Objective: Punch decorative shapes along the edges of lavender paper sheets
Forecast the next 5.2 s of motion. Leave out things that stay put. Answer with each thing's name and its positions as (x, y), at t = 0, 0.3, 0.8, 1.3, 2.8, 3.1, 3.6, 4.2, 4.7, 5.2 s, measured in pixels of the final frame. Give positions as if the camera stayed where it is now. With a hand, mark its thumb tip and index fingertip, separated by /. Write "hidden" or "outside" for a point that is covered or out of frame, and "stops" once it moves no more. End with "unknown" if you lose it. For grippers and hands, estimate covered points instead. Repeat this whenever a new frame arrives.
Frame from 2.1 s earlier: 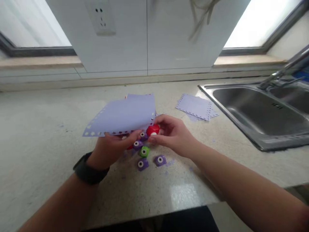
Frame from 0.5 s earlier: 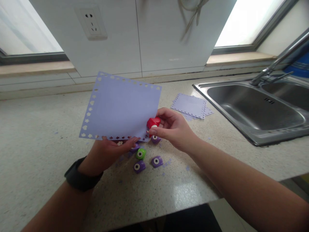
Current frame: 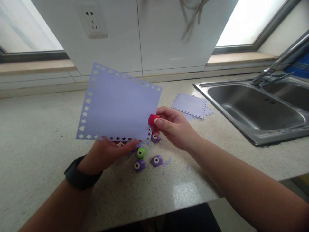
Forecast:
left hand: (140, 141)/(135, 146) (140, 140)/(135, 147) (129, 128)/(129, 146) (128, 125)/(129, 135) (129, 127)/(129, 144) (130, 127)/(131, 143) (129, 127)/(129, 146) (128, 127)/(129, 145) stops

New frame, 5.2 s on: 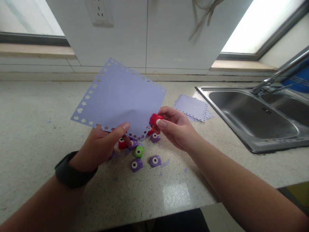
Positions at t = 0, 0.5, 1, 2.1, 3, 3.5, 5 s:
lavender paper sheet with punched edges: (120, 100) (119, 98) (119, 99) (128, 111) (119, 101) (116, 96) (123, 104)
red craft punch: (156, 120) (155, 119) (157, 120) (165, 128) (162, 113) (159, 122) (155, 135)
left hand: (129, 122)/(129, 141) (130, 124)/(128, 143) (131, 125)/(129, 143) (133, 130)/(130, 148) (128, 121)/(127, 133) (115, 112)/(118, 107) (114, 113)/(115, 106)
right hand: (156, 122)/(156, 115) (156, 122)/(156, 115) (154, 125)/(153, 116) (154, 142)/(157, 125) (161, 111)/(158, 115) (155, 123)/(156, 124) (157, 119)/(155, 118)

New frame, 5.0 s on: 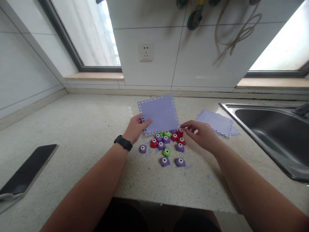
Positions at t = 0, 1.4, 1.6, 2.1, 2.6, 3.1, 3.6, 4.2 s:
lavender paper sheet with punched edges: (158, 115) (155, 112) (156, 112) (154, 106) (151, 113) (150, 119) (152, 123) (155, 110)
purple craft punch: (161, 146) (161, 146) (163, 146) (181, 124) (189, 130) (187, 138) (185, 138) (187, 128)
left hand: (153, 120)/(152, 115) (150, 115)/(150, 112) (151, 116)/(150, 113) (154, 120)/(151, 113) (154, 122)/(153, 118) (154, 123)/(151, 120) (155, 124)/(151, 122) (158, 124)/(157, 118)
right hand: (183, 129)/(181, 128) (163, 149)/(159, 144) (163, 149)/(161, 144) (181, 127)/(185, 122) (183, 135)/(195, 132) (183, 141)/(192, 144) (181, 143)/(191, 143) (179, 133)/(193, 126)

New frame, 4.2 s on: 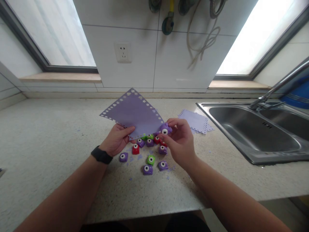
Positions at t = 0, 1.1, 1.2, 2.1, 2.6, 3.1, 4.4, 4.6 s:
lavender paper sheet with punched edges: (133, 113) (139, 114) (138, 114) (139, 115) (138, 114) (137, 113) stops
purple craft punch: (165, 130) (164, 122) (163, 122) (157, 128) stops
left hand: (137, 128)/(137, 121) (141, 132)/(141, 130) (141, 132)/(141, 130) (144, 132)/(145, 128) (143, 131)/(144, 130) (144, 131)/(144, 129) (145, 133)/(145, 131) (145, 133)/(145, 132)
right hand: (157, 136)/(170, 128) (165, 123)/(168, 116) (164, 123)/(165, 119) (157, 127)/(158, 130) (156, 129)/(158, 129) (156, 130)/(157, 128) (157, 130)/(157, 131) (157, 130)/(158, 131)

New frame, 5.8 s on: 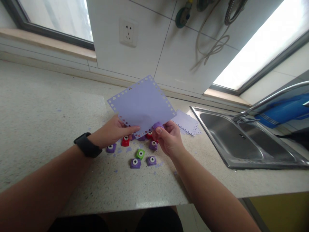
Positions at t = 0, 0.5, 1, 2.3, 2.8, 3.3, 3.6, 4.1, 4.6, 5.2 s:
lavender paper sheet with punched edges: (142, 106) (140, 102) (136, 99) (128, 95) (126, 94) (122, 91) (122, 91) (125, 93) (125, 94) (138, 102)
purple craft punch: (157, 127) (157, 125) (161, 121) (143, 144) stops
green craft punch: (140, 154) (140, 154) (140, 154) (140, 154) (140, 154) (140, 154) (140, 154) (140, 154) (144, 134) (160, 127)
left hand: (142, 129)/(141, 128) (142, 127)/(137, 131) (137, 121)/(135, 124) (130, 115)/(129, 118) (128, 114)/(128, 115) (126, 112)/(125, 109) (126, 112)/(125, 109) (128, 114)/(127, 112) (128, 115)/(127, 112) (141, 124)/(137, 123)
right hand: (155, 128)/(159, 127) (156, 126)/(159, 125) (163, 117)/(160, 117) (142, 145)/(144, 145) (152, 129)/(147, 126) (148, 130)/(143, 125) (147, 151)/(136, 147) (145, 161)/(136, 155) (147, 138)/(148, 134) (152, 122)/(153, 124)

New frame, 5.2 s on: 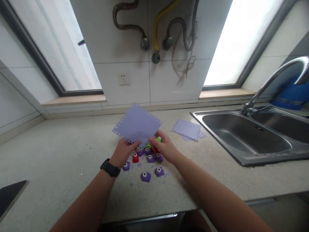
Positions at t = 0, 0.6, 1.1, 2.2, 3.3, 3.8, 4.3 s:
lavender paper sheet with punched edges: (137, 125) (142, 137) (142, 140) (129, 127) (127, 125) (127, 125) (119, 125)
green craft punch: (158, 140) (161, 136) (163, 133) (160, 133) (158, 135) (156, 137) (156, 140)
left hand: (142, 141)/(140, 141) (123, 130)/(139, 137) (138, 141)/(138, 138) (129, 136)/(126, 126) (129, 136)/(125, 127) (128, 136)/(124, 127) (127, 137)/(121, 128)
right hand: (150, 138)/(152, 139) (161, 134)/(155, 130) (161, 138)/(157, 127) (158, 139)/(160, 130) (156, 140)/(158, 132) (155, 142)/(157, 134) (154, 148)/(156, 136)

